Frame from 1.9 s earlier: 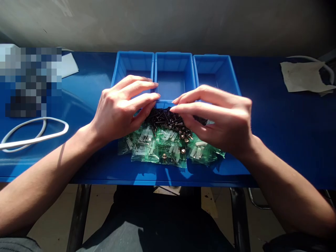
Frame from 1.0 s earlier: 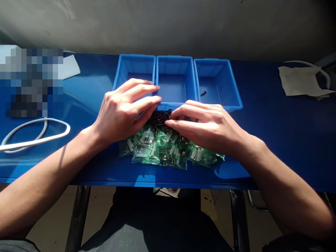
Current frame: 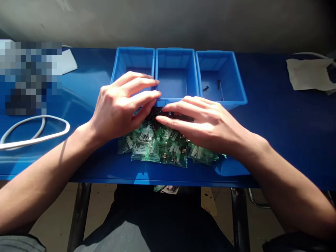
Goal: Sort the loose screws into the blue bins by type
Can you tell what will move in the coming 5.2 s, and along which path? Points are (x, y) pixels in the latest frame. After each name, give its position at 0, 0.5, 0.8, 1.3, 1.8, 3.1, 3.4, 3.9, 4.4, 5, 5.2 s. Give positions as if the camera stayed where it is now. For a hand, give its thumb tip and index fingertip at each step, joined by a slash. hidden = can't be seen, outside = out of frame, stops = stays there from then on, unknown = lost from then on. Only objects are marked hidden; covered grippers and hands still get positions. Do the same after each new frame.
black screw: hidden hidden (185, 111) (199, 85) (219, 95) hidden hidden hidden hidden hidden hidden
black screw: hidden hidden hidden hidden hidden (173, 113) (177, 105) hidden hidden hidden hidden
right hand: (180, 119)/(160, 118) (176, 120)/(174, 128) (186, 109)/(191, 113) (190, 94)/(188, 78) (179, 119)/(159, 120) (180, 111)/(176, 115) (184, 104)/(180, 113) (191, 103)/(186, 100) (181, 118)/(176, 126) (181, 114)/(179, 107) (181, 111)/(183, 111)

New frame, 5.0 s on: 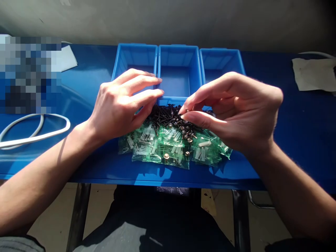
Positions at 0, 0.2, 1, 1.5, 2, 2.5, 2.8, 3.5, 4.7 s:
round-headed silver screw: (184, 113) (185, 113) (179, 84) stops
left hand: (153, 101)/(166, 99) (153, 101)/(165, 99) (153, 102)/(163, 97) (155, 100)/(167, 92) (155, 100)/(162, 95) (153, 100)/(165, 97) (154, 99)/(167, 97) (153, 99)/(169, 96) (153, 101)/(166, 96)
right hand: (184, 113)/(183, 106) (185, 110)/(188, 110) (181, 120)/(170, 118) (186, 109)/(175, 112) (225, 70)/(232, 65) (213, 74)/(206, 72) (191, 104)/(187, 96) (190, 108)/(182, 105) (185, 108)/(180, 115)

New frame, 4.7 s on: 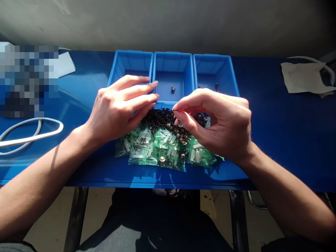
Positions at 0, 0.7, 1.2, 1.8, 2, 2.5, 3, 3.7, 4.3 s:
black screw: (173, 111) (183, 112) hidden hidden hidden hidden hidden hidden hidden
round-headed silver screw: hidden hidden hidden hidden (169, 118) (182, 86) (180, 74) stops
black screw: hidden hidden hidden hidden hidden hidden hidden (171, 120) (218, 64)
right hand: (177, 112)/(173, 119) (178, 112)/(186, 116) (191, 100)/(188, 95) (176, 124)/(169, 126) (178, 118)/(168, 123) (188, 101)/(179, 79) (172, 129)/(163, 133) (174, 120)/(169, 126) (210, 77)/(207, 55)

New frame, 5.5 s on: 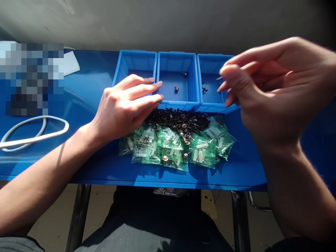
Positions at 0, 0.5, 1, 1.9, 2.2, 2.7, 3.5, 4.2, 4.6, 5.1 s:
black screw: (219, 78) (212, 99) stops
black screw: hidden hidden hidden hidden hidden hidden (174, 109) (213, 89) stops
black screw: hidden hidden hidden hidden hidden hidden hidden hidden (219, 73) (206, 90)
right hand: (216, 70)/(221, 65) (172, 127)/(159, 127) (178, 119)/(167, 121) (174, 119)/(166, 120) (173, 125)/(166, 128) (177, 121)/(170, 126) (184, 112)/(174, 108) (172, 124)/(163, 128) (221, 70)/(214, 67) (164, 133)/(150, 134)

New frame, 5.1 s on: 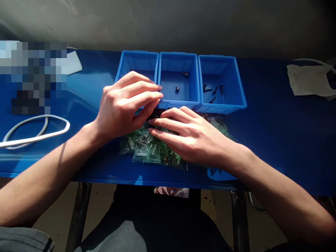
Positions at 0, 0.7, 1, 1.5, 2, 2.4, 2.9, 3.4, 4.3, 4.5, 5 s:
black screw: hidden (163, 117) (216, 79) (219, 90) (219, 90) (219, 90) (219, 90) (219, 90) (219, 90) (219, 90) hidden
black screw: hidden hidden hidden hidden hidden (167, 123) (189, 104) hidden hidden hidden hidden
left hand: (154, 103)/(166, 103) (156, 103)/(164, 100) (155, 104)/(168, 102) (155, 104)/(166, 103) (155, 104)/(166, 103) (155, 104)/(165, 103) (154, 104)/(166, 102) (155, 104)/(168, 103) (157, 105)/(169, 95) (155, 103)/(163, 98) (156, 103)/(164, 99)
right hand: (165, 133)/(151, 133) (172, 118)/(156, 120) (222, 73)/(214, 81) (173, 128)/(161, 128) (173, 124)/(169, 131) (179, 122)/(168, 126) (195, 101)/(188, 106) (180, 125)/(170, 130) (176, 124)/(168, 123) (174, 124)/(170, 128) (185, 109)/(175, 115)

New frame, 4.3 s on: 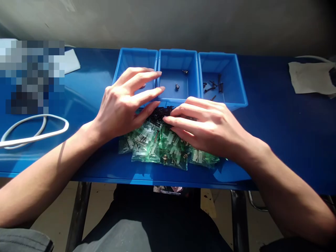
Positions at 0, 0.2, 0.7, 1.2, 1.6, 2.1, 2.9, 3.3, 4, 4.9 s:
black screw: hidden hidden (178, 110) (216, 78) hidden hidden hidden hidden hidden hidden
left hand: (156, 104)/(169, 93) (155, 102)/(162, 97) (155, 102)/(163, 98) (155, 104)/(166, 99) (156, 103)/(166, 101) (156, 103)/(164, 98) (156, 104)/(167, 100) stops
right hand: (176, 123)/(167, 121) (174, 123)/(170, 127) (185, 108)/(175, 114) (224, 71)/(213, 77) (180, 125)/(170, 125) (188, 111)/(168, 116) (181, 119)/(170, 121) (192, 104)/(179, 98) (174, 128)/(160, 129) (222, 72)/(214, 66)

